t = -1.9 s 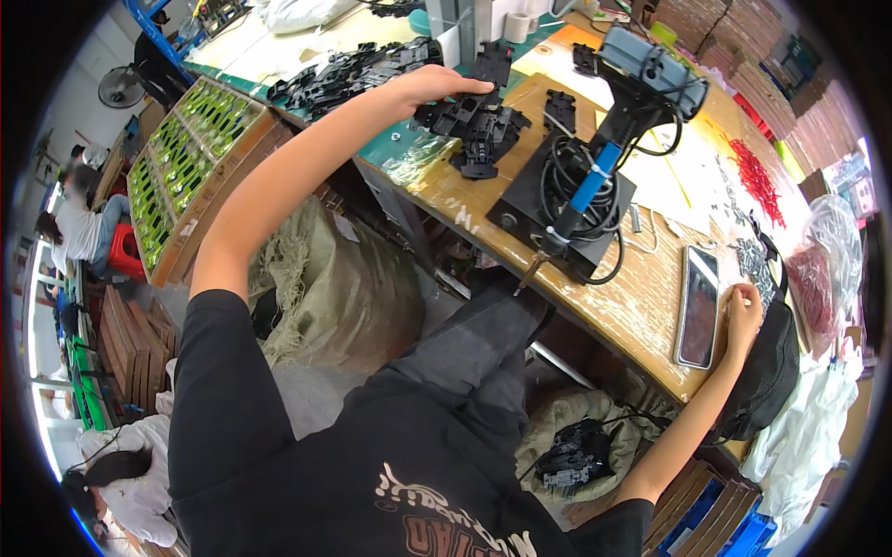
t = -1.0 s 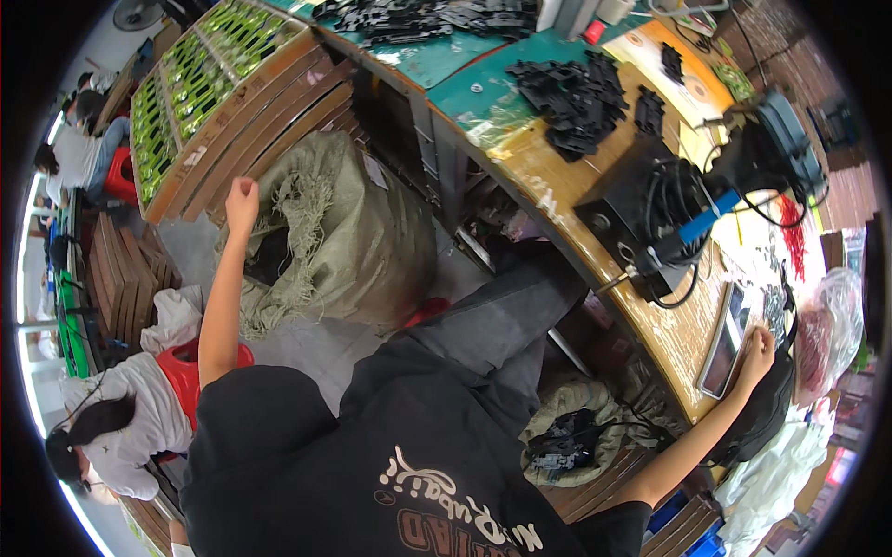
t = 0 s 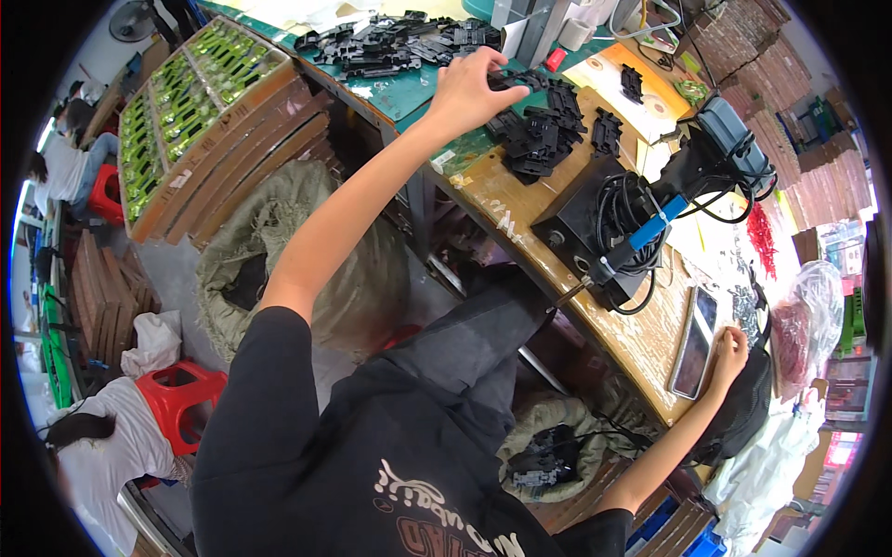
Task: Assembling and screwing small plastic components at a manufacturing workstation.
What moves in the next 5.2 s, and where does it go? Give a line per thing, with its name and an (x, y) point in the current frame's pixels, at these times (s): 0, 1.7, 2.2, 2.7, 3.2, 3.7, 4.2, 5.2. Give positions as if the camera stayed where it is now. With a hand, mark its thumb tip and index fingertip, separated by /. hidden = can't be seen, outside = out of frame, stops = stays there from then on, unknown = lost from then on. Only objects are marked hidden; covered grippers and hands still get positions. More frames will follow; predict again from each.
large bunch of black plastic chassis: hidden hidden hidden hidden hidden hidden (267, 276) (248, 279)
left hand: (521, 94)/(499, 65) (284, 255)/(279, 276) (277, 256)/(284, 263) (285, 268)/(289, 277) (299, 264)/(280, 271) (290, 257)/(302, 271) (281, 258)/(286, 270) (265, 274)/(244, 294)

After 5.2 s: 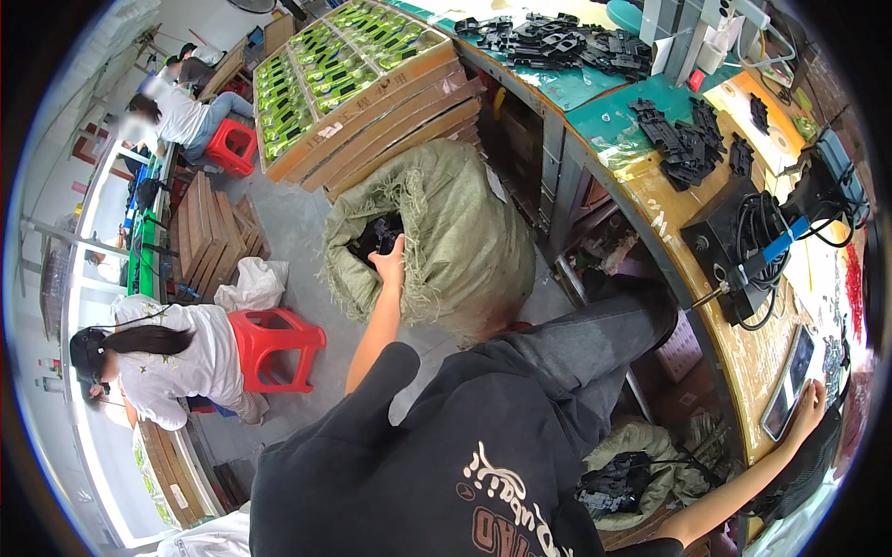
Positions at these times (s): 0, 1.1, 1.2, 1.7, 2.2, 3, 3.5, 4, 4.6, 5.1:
large bunch of black plastic chassis: (381, 238) (492, 89) (605, 103) (726, 141) (704, 166) stops
black plastic toy car chassis: hidden hidden hidden hidden hidden (661, 215) (617, 384) (631, 347) (642, 362) (645, 371)
small silver metal piece: hidden hidden hidden hidden hidden hidden (695, 402) (645, 418) (645, 409) (642, 410)
left hand: (402, 236)/(373, 251) (452, 78)/(444, 70) (575, 66)/(559, 56) (716, 84)/(690, 100) (681, 88)/(641, 62) (662, 161)/(682, 174) (633, 342)/(649, 392) (628, 320)/(653, 317) (607, 336)/(656, 323) (603, 355)/(657, 339)
right hand: (813, 386)/(812, 383) (809, 394)/(808, 391) (809, 388)/(808, 385) (808, 385)/(808, 382) (809, 383)/(809, 380) (824, 392)/(830, 389) (691, 404)/(703, 397) (640, 423)/(672, 411) (640, 419)/(685, 405) (634, 420)/(677, 406)

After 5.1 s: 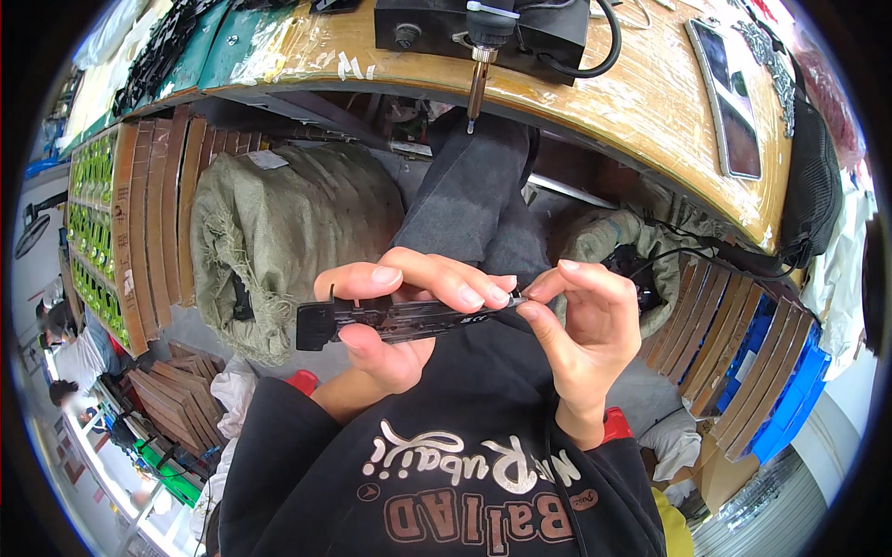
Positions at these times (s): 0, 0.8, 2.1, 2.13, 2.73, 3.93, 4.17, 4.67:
black plastic toy car chassis: (411, 317) (467, 365) (463, 227) (463, 227) (456, 216) (501, 221) (690, 305) (601, 292)
left hand: (327, 357)/(382, 266) (461, 289)/(490, 242) (476, 182)/(467, 161) (477, 182)/(467, 160) (472, 181)/(461, 153) (467, 239)/(468, 202) (437, 232)/(437, 210) (461, 239)/(464, 227)
right hand: (521, 310)/(563, 261) (557, 296)/(569, 284) (504, 291)/(491, 243) (504, 291)/(490, 243) (495, 271)/(477, 230) (533, 256)/(531, 232) (667, 317)/(680, 306) (592, 298)/(609, 300)

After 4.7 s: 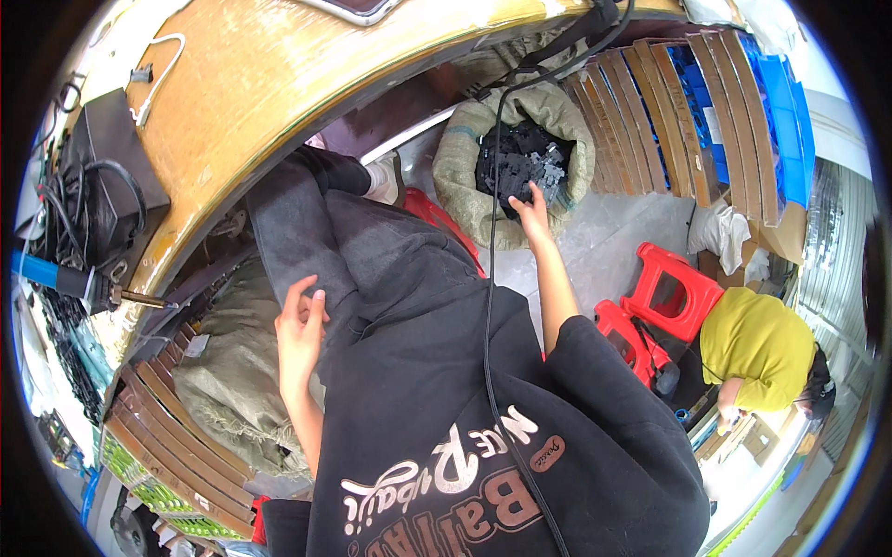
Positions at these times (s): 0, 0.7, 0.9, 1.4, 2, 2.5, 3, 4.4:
small green woven sack of parts: (514, 164) (514, 168) (521, 169) (522, 176) (525, 168) (516, 169) (511, 168) (299, 277)
left hand: (320, 294)/(318, 280) (364, 255)/(365, 247) (450, 182)/(421, 180) (454, 181)/(455, 176) (486, 180)/(491, 174) (479, 182)/(477, 179) (476, 171)/(448, 171) unknown
right hand: (512, 197)/(531, 181) (554, 197)/(568, 205) (595, 200)/(591, 198) (632, 221)/(630, 212) (633, 201)/(629, 194) (605, 195)/(614, 197) (607, 14)/outside outside

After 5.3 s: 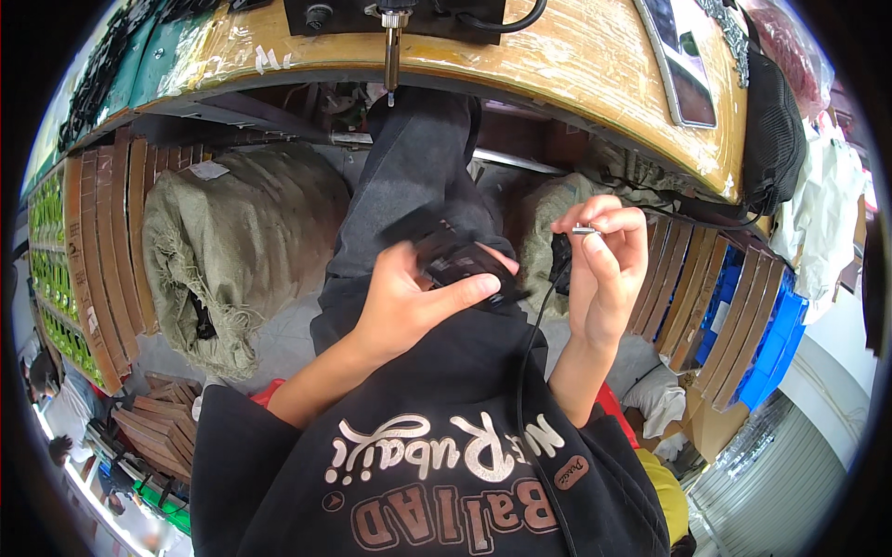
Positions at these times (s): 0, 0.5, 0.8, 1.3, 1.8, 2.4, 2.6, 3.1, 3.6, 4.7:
black plastic toy car chassis: (453, 259) (425, 259) (422, 266) (419, 270) (417, 278) (422, 275) (423, 274) (470, 297) (420, 303) (424, 190)
small silver metal piece: (584, 230) (531, 258) (534, 258) (527, 271) (521, 270) (526, 270) (525, 267) (563, 256) (502, 249) hidden
left hand: (492, 281)/(478, 250) (459, 262)/(413, 255) (457, 273)/(413, 263) (453, 280)/(404, 265) (458, 288)/(404, 268) unknown
right hand: (585, 240)/(600, 228) (527, 264)/(548, 256) (532, 270)/(555, 263) (527, 281)/(547, 277) (521, 279)/(544, 277) (528, 280)/(549, 275) (526, 277)/(547, 273) (561, 262)/(585, 257) (496, 268)/(519, 251) (477, 256)/(470, 218)

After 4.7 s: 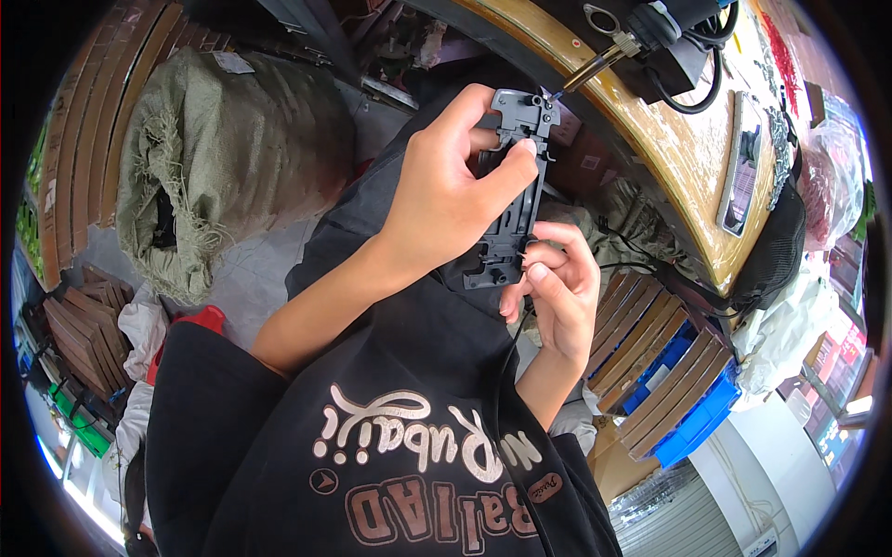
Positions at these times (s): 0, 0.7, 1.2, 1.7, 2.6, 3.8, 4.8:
left hand: (527, 150)/(512, 135) (527, 146)/(517, 131) (527, 146)/(515, 129) (527, 134)/(516, 115) (523, 148)/(510, 137) (308, 43)/(326, 41) unknown
right hand: (530, 270)/(532, 230) (536, 277)/(538, 232) (533, 272)/(535, 228) (536, 265)/(536, 222) (533, 266)/(532, 228) (573, 318)/(581, 317) (764, 194)/(771, 187)

